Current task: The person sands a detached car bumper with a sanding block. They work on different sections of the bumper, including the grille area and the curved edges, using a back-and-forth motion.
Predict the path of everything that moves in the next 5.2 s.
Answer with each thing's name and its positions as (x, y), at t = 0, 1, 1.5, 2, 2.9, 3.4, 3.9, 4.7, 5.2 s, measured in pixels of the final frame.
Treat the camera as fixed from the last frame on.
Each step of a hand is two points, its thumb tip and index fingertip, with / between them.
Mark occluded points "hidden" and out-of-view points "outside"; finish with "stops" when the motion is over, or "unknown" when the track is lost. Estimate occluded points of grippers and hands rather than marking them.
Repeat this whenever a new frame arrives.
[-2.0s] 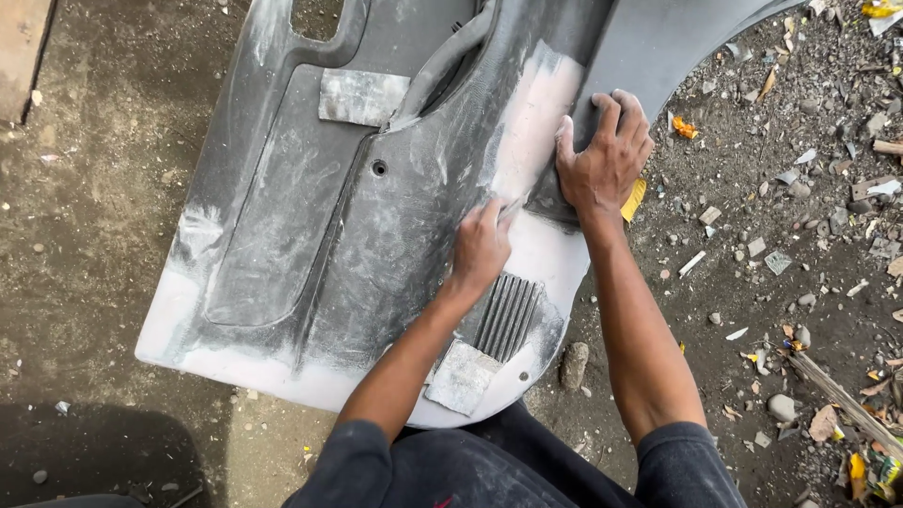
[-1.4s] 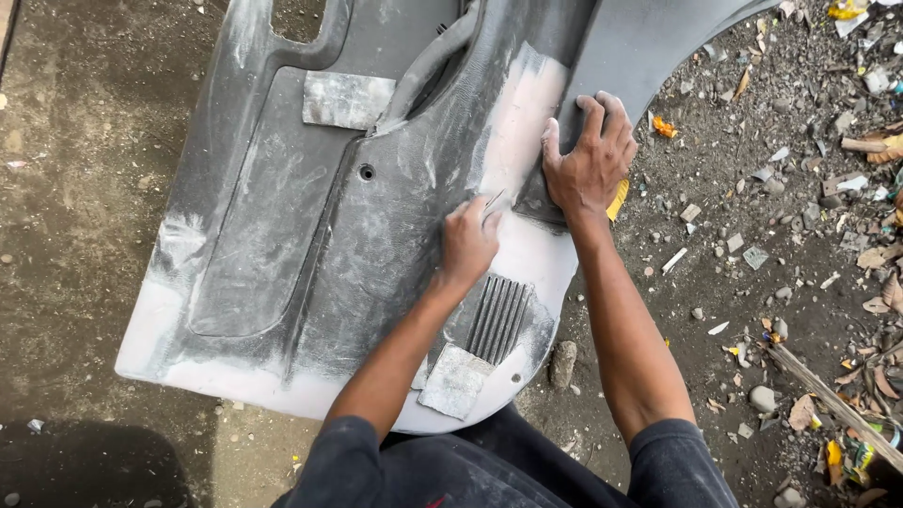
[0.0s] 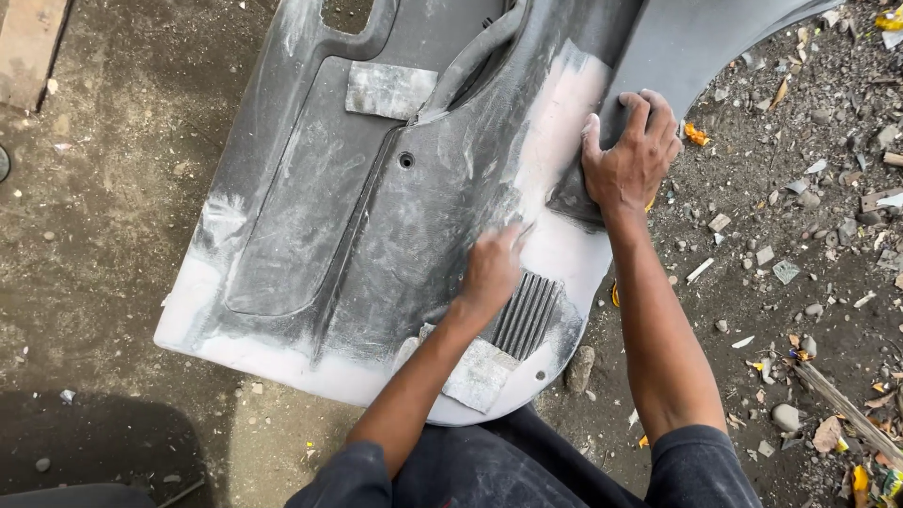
small folded whitish sandpaper: (522, 233) (512, 237) (537, 180) (518, 214) (520, 224) (546, 165) (543, 188) (533, 134) (545, 182)
left hand: (519, 240)/(522, 231) (516, 240)/(515, 225) (540, 186)/(538, 177) (521, 220)/(519, 203) (512, 234)/(518, 217) (554, 167)/(549, 165) (535, 201)/(537, 189) (537, 146)/(537, 129) (546, 189)/(545, 176)

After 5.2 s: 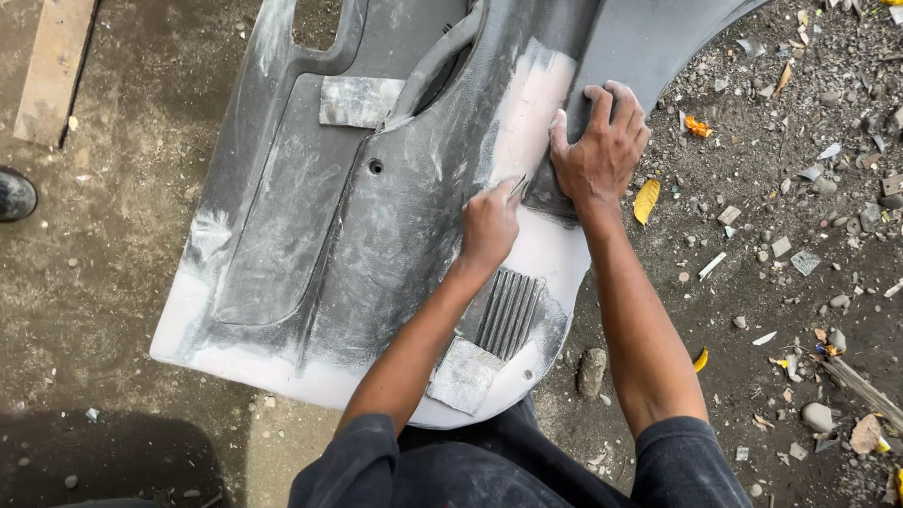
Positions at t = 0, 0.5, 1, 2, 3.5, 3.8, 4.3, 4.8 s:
small folded whitish sandpaper: (516, 188) (509, 204) (508, 215) (500, 140) (524, 204) (503, 213) (526, 174) (523, 196)
left hand: (517, 194)/(516, 182) (509, 208)/(509, 195) (509, 221)/(510, 203) (511, 149)/(502, 132) (529, 214)/(523, 203) (519, 217)/(513, 200) (534, 191)/(515, 164) (525, 215)/(509, 187)
right hand: (558, 120)/(592, 94) (561, 117)/(595, 92) (566, 111)/(598, 89) (565, 116)/(597, 93) (561, 127)/(597, 93) (563, 121)/(594, 86) (554, 123)/(584, 90) (543, 123)/(575, 81)

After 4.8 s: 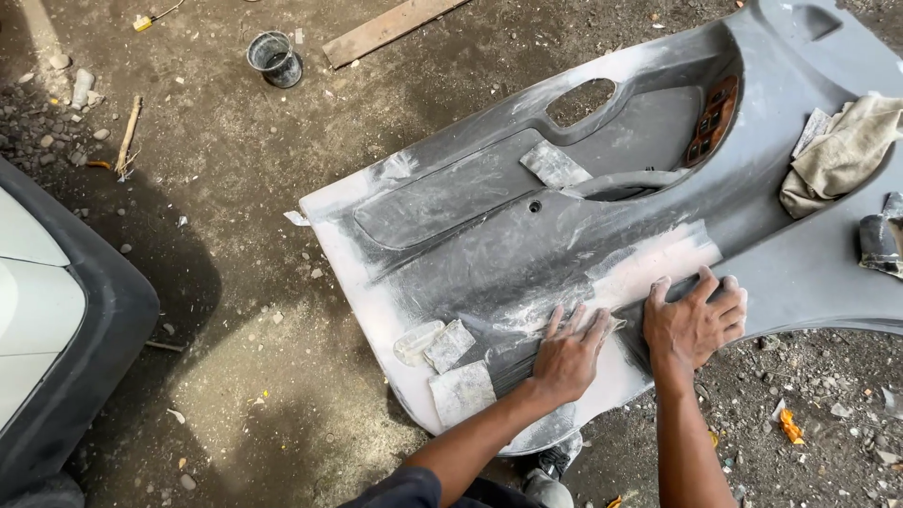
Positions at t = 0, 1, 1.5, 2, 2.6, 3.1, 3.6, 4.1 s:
small folded whitish sandpaper: (611, 323) (620, 324) (588, 308) (600, 319) (589, 318) (565, 327) (615, 315) (564, 337)
left hand: (603, 338)/(604, 310) (614, 335)/(619, 308) (580, 319)/(584, 299) (605, 323)/(606, 319) (595, 320)/(591, 319) (565, 326)/(566, 325) (611, 322)/(610, 323) (552, 352)/(570, 338)
right hand: (662, 284)/(709, 273) (668, 280)/(699, 273) (679, 282)/(709, 273) (681, 286)/(710, 279) (680, 290)/(709, 283) (684, 292)/(711, 282) stops

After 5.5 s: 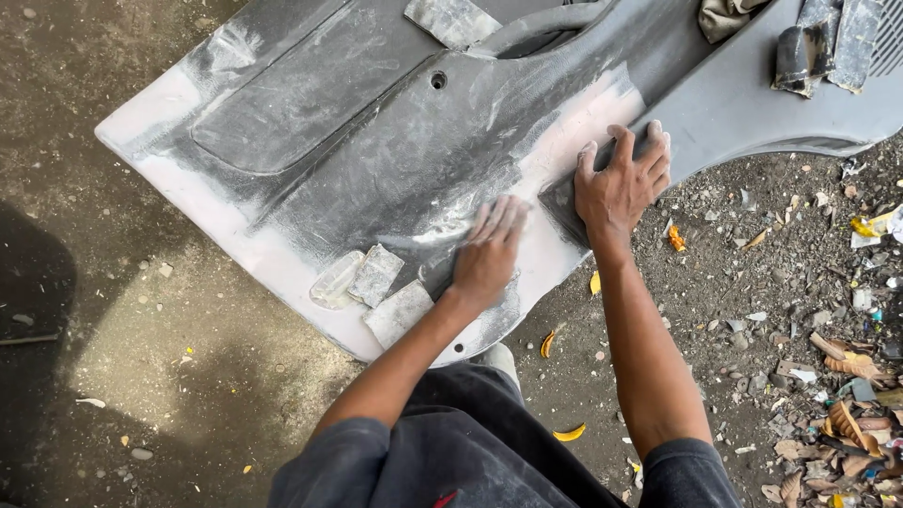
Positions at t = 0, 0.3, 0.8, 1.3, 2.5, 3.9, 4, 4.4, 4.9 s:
left hand: (507, 231)/(520, 203) (522, 222)/(525, 193) (483, 252)/(502, 230) (522, 229)/(537, 203) (498, 247)/(509, 217) (513, 249)/(514, 216) (525, 236)/(534, 206) (512, 240)/(517, 211) (496, 203)/(502, 203)
right hand: (591, 148)/(614, 133) (587, 149)/(610, 131) (605, 165)/(619, 149) (607, 168)/(617, 150) (603, 147)/(627, 129) (597, 145)/(619, 129) stops

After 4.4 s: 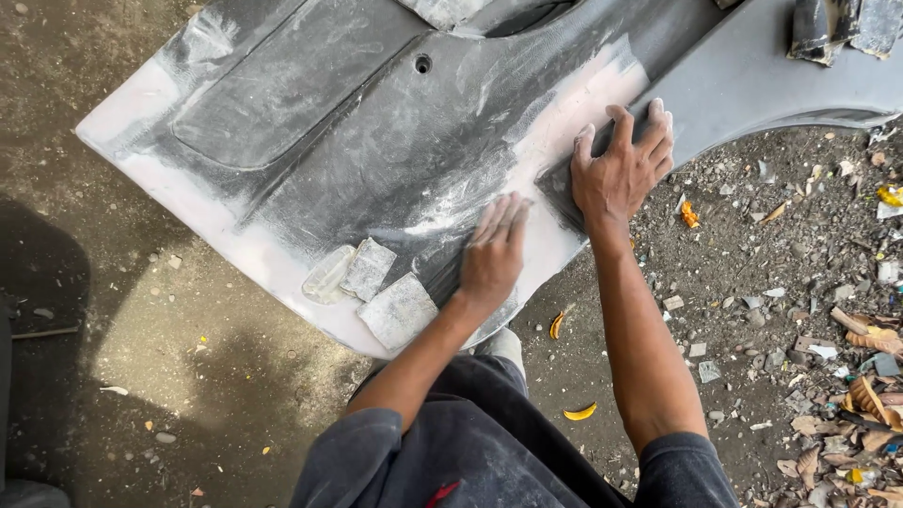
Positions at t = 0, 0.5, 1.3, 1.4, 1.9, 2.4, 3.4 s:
small folded whitish sandpaper: hidden (494, 198) (479, 212) (520, 201) (565, 197) (626, 180) (681, 137)
curled dark sandpaper piece: (820, 28) (820, 28) (820, 28) (820, 28) (820, 28) (820, 28) (860, 45)
left hand: (509, 231)/(513, 203) (490, 195)/(496, 194) (477, 225)/(487, 206) (501, 212)/(510, 192) (511, 205)/(515, 181) (534, 188)/(525, 165) outside
right hand: (588, 132)/(613, 113) (589, 131)/(614, 114) (587, 129)/(609, 115) (577, 133)/(601, 121) (583, 116)/(607, 95) (675, 121)/(665, 99) outside/(886, 1)

